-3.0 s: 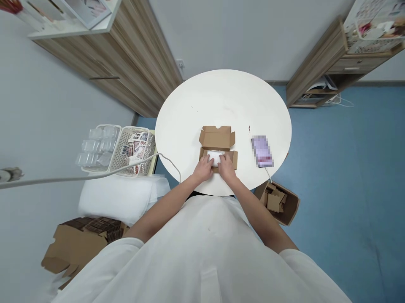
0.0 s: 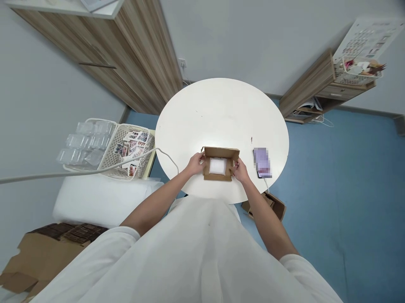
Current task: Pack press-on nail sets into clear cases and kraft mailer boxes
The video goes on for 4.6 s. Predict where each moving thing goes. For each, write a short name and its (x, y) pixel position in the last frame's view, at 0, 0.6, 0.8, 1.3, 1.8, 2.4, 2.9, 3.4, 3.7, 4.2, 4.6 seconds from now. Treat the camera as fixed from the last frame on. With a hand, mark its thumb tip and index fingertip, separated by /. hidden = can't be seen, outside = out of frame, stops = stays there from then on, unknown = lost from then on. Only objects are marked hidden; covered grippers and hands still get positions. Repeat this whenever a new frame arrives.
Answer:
kraft mailer box: (219, 166) (218, 170) (220, 172) (220, 174) (216, 175) (213, 174) (212, 166) (212, 164) (212, 164) (212, 167) (213, 168)
left hand: (205, 163)/(205, 161) (203, 168)/(207, 160) (200, 162)/(205, 162) (207, 178)/(208, 164) (204, 182)/(204, 165) (202, 171)/(204, 165) (205, 164)/(203, 162) stops
right hand: (231, 168)/(232, 164) (232, 176)/(232, 160) (236, 177)/(234, 164) (231, 181)/(234, 167) (226, 185)/(233, 171) (229, 174)/(227, 169) (229, 160)/(230, 163) (229, 160)/(229, 154) (230, 159)/(229, 160) (230, 169)/(229, 165) (230, 172)/(229, 164)

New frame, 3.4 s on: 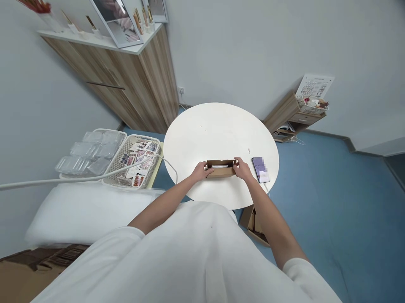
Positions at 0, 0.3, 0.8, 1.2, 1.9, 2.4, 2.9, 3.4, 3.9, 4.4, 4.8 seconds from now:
left hand: (214, 169)/(210, 168) (214, 169)/(209, 168) (214, 167)/(209, 167) (213, 169)/(209, 166) (206, 167)/(206, 168) (204, 169)/(204, 173) (206, 159)/(204, 164) (205, 165)/(206, 165) (203, 171)/(205, 165) stops
right hand: (235, 166)/(234, 161) (236, 164)/(234, 166) (236, 173)/(235, 170) (236, 176)/(234, 170) (235, 175)/(233, 168) stops

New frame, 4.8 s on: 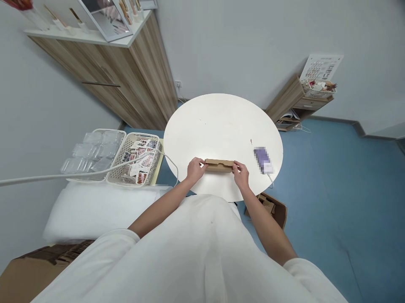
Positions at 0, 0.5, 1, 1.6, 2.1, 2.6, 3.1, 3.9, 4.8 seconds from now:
kraft mailer box: (219, 166) (221, 168) (222, 171) (229, 175) (272, 197) (313, 230) (303, 213) hidden hidden
left hand: (207, 165)/(205, 166) (210, 164)/(205, 169) (210, 172)/(210, 164) (220, 178)/(216, 169) (263, 200)/(258, 184) unknown
right hand: (235, 165)/(234, 161) (236, 168)/(237, 164) (237, 177)/(238, 170) (241, 181)/(245, 175) (281, 207)/(285, 200) (322, 244)/(327, 246) (292, 221)/(297, 216) (254, 169)/(260, 163) (181, 164)/(178, 157)

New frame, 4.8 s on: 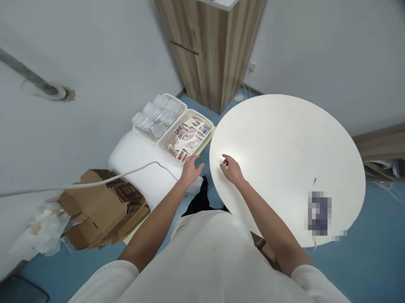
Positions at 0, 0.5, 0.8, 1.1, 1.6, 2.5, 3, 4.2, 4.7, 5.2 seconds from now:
dark blue press-on nail card: hidden (203, 127) (200, 128) (194, 132) (197, 133) (257, 193) (255, 195) (235, 176) (227, 172) (228, 168)
left hand: (204, 163)/(201, 155) (196, 143)/(196, 138) (195, 140)/(195, 134) (193, 139)/(192, 133) (195, 138)/(194, 134) (255, 189)/(255, 186) (254, 188)/(254, 184) (231, 170)/(231, 164) (222, 178)/(225, 166) (223, 176)/(224, 162)
right hand: (223, 164)/(223, 154) (199, 141)/(203, 133) (195, 142)/(198, 134) (196, 141)/(197, 133) (198, 140)/(199, 130) (267, 194)/(265, 187) (262, 192)/(258, 186) (237, 186)/(242, 171) (227, 179)/(235, 169) (226, 175)/(235, 165)

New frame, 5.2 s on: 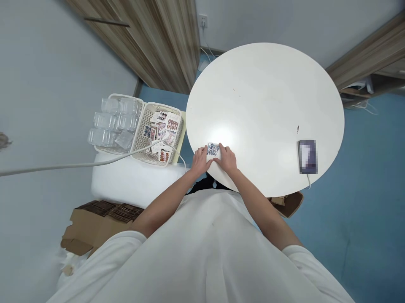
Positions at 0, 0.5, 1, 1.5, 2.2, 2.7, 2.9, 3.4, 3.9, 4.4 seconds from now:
dark blue press-on nail card: (213, 151) (213, 149) (197, 133) stops
left hand: (211, 160)/(208, 146) (211, 167)/(211, 156) (199, 156)/(199, 143) (196, 151)/(196, 140) (199, 155)/(196, 145) (185, 171)/(178, 162) (163, 178)/(156, 170) (112, 169)/(104, 162) (93, 141)/(90, 138) (97, 145)/(102, 144)
right hand: (214, 158)/(219, 145) (211, 169)/(214, 156) (201, 155)/(202, 145) (197, 150)/(200, 141) (201, 155)/(204, 144) (196, 167)/(192, 161) (183, 162)/(180, 158) (133, 158)/(131, 152) (105, 145)/(108, 134) (109, 147)/(116, 132)

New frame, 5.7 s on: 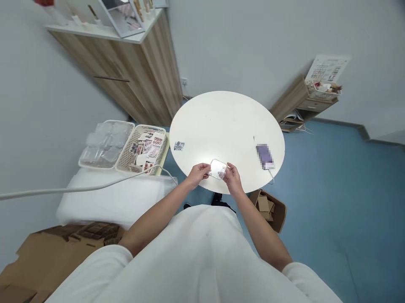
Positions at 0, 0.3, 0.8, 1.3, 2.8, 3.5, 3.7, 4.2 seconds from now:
clear plastic case: (218, 169) (234, 163) (234, 162) (230, 162) (227, 157) stops
left hand: (212, 167)/(210, 168) (232, 166)/(228, 168) (229, 162)/(227, 163) (225, 163)/(223, 161) (224, 167)/(224, 151) (225, 166)/(225, 151) (225, 168)/(225, 152) (222, 173)/(221, 156)
right hand: (226, 169)/(227, 164) (239, 167)/(241, 164) (239, 161)/(238, 157) (234, 164)/(236, 163) (233, 166)/(237, 154) (230, 167)/(232, 156) (233, 161)/(234, 155) (235, 150)/(230, 157)

